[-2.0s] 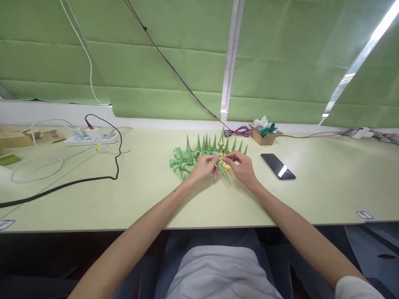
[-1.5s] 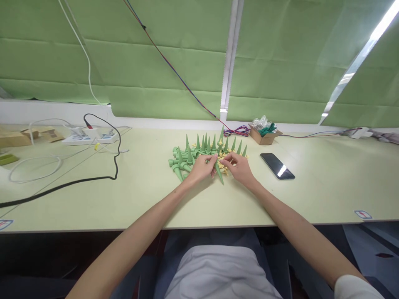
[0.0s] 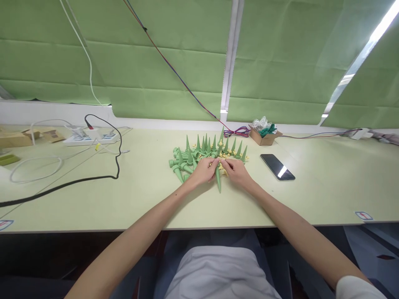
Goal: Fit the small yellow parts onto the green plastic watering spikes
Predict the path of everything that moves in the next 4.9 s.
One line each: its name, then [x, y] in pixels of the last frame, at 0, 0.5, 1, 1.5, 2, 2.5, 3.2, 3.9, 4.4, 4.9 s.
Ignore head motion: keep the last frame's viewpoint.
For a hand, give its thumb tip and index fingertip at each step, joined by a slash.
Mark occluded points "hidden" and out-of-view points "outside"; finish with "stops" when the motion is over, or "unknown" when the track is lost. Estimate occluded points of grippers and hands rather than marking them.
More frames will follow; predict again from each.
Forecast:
green plastic watering spike: [218, 174] [218, 174] [217, 174] [218, 174] [217, 173] [218, 174] [217, 172] [218, 174] [220, 172] [222, 163]
right hand: [221, 160]/[230, 170] [219, 161]/[229, 171] [219, 163]/[228, 173] [219, 162]/[226, 172] [221, 163]/[226, 170] [220, 162]/[228, 171] [219, 162]/[226, 171] [219, 162]/[229, 174] [223, 159]/[232, 171] [226, 154]/[232, 169]

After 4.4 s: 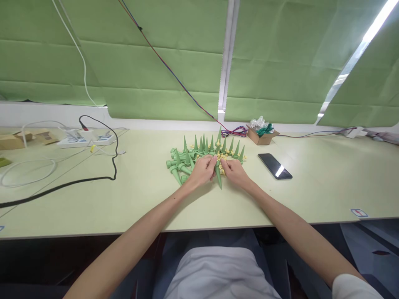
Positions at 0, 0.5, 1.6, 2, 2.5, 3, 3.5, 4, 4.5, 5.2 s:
green plastic watering spike: [218, 172] [220, 164] [217, 160] [220, 163] [219, 158] [222, 158] [223, 162] [222, 161] [223, 163] [220, 164]
left hand: [218, 156]/[214, 173] [220, 155]/[220, 167] [216, 149]/[220, 170] [222, 156]/[219, 169] [225, 166]/[219, 170] [222, 163]/[221, 159] [222, 155]/[219, 172] [227, 168]/[218, 169] [222, 166]/[222, 163] [222, 153]/[220, 169]
right hand: [220, 159]/[230, 171] [224, 155]/[230, 169] [225, 156]/[228, 167] [226, 154]/[230, 169] [225, 155]/[232, 170] [228, 151]/[232, 168] [228, 154]/[230, 166] stops

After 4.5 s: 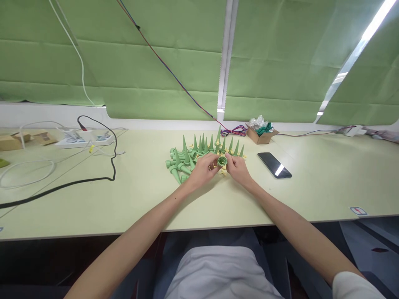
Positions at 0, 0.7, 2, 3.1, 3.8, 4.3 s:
left hand: [221, 166]/[221, 163] [222, 153]/[219, 169] [219, 155]/[216, 162] [228, 165]/[220, 162] [221, 153]/[219, 163] [226, 164]/[220, 170]

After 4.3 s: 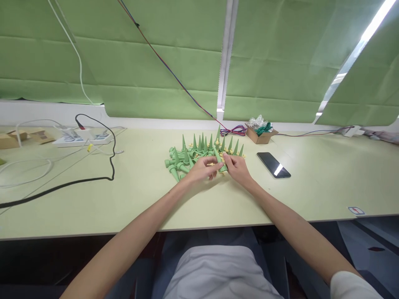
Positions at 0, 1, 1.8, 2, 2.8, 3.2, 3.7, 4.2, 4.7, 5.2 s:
left hand: [225, 164]/[219, 169] [224, 165]/[222, 164] [218, 155]/[217, 155] [218, 152]/[218, 166] [224, 164]/[216, 167] [223, 166]/[221, 160] [218, 159]/[215, 157] [222, 155]/[220, 164] [223, 160]/[216, 164] [224, 162]/[222, 162]

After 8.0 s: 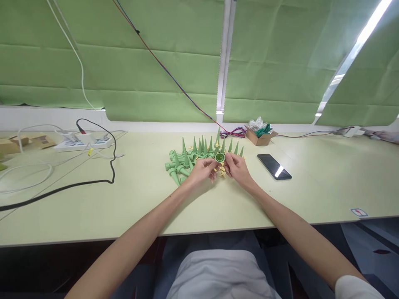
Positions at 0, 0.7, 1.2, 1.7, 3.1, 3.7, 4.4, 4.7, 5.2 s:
green plastic watering spike: [220, 158] [218, 165] [219, 164] [219, 162] [223, 167] [223, 165] [221, 163] stops
left hand: [222, 161]/[219, 169] [220, 156]/[219, 163] [226, 163]/[219, 168] [224, 165]/[217, 169] [223, 160]/[218, 171] [227, 168]/[220, 166] [223, 167]/[222, 162] [220, 166]/[223, 162] [219, 155]/[214, 170]

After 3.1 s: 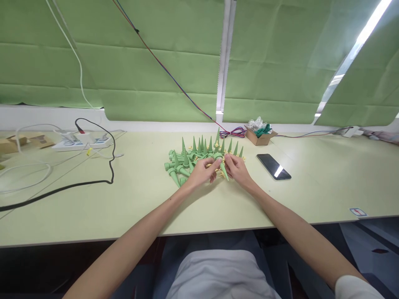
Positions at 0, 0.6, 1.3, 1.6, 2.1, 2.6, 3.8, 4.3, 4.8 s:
green plastic watering spike: [223, 167] [222, 165] [221, 163] [221, 163] [220, 163] [218, 164] [217, 162] [219, 162] [220, 157]
left hand: [223, 160]/[218, 171] [227, 168]/[220, 166] [223, 167]/[221, 161] [220, 166]/[222, 161] [219, 155]/[214, 169] [220, 158]/[217, 167] [224, 161]/[217, 165] [223, 167]/[221, 167] [214, 154]/[213, 159]

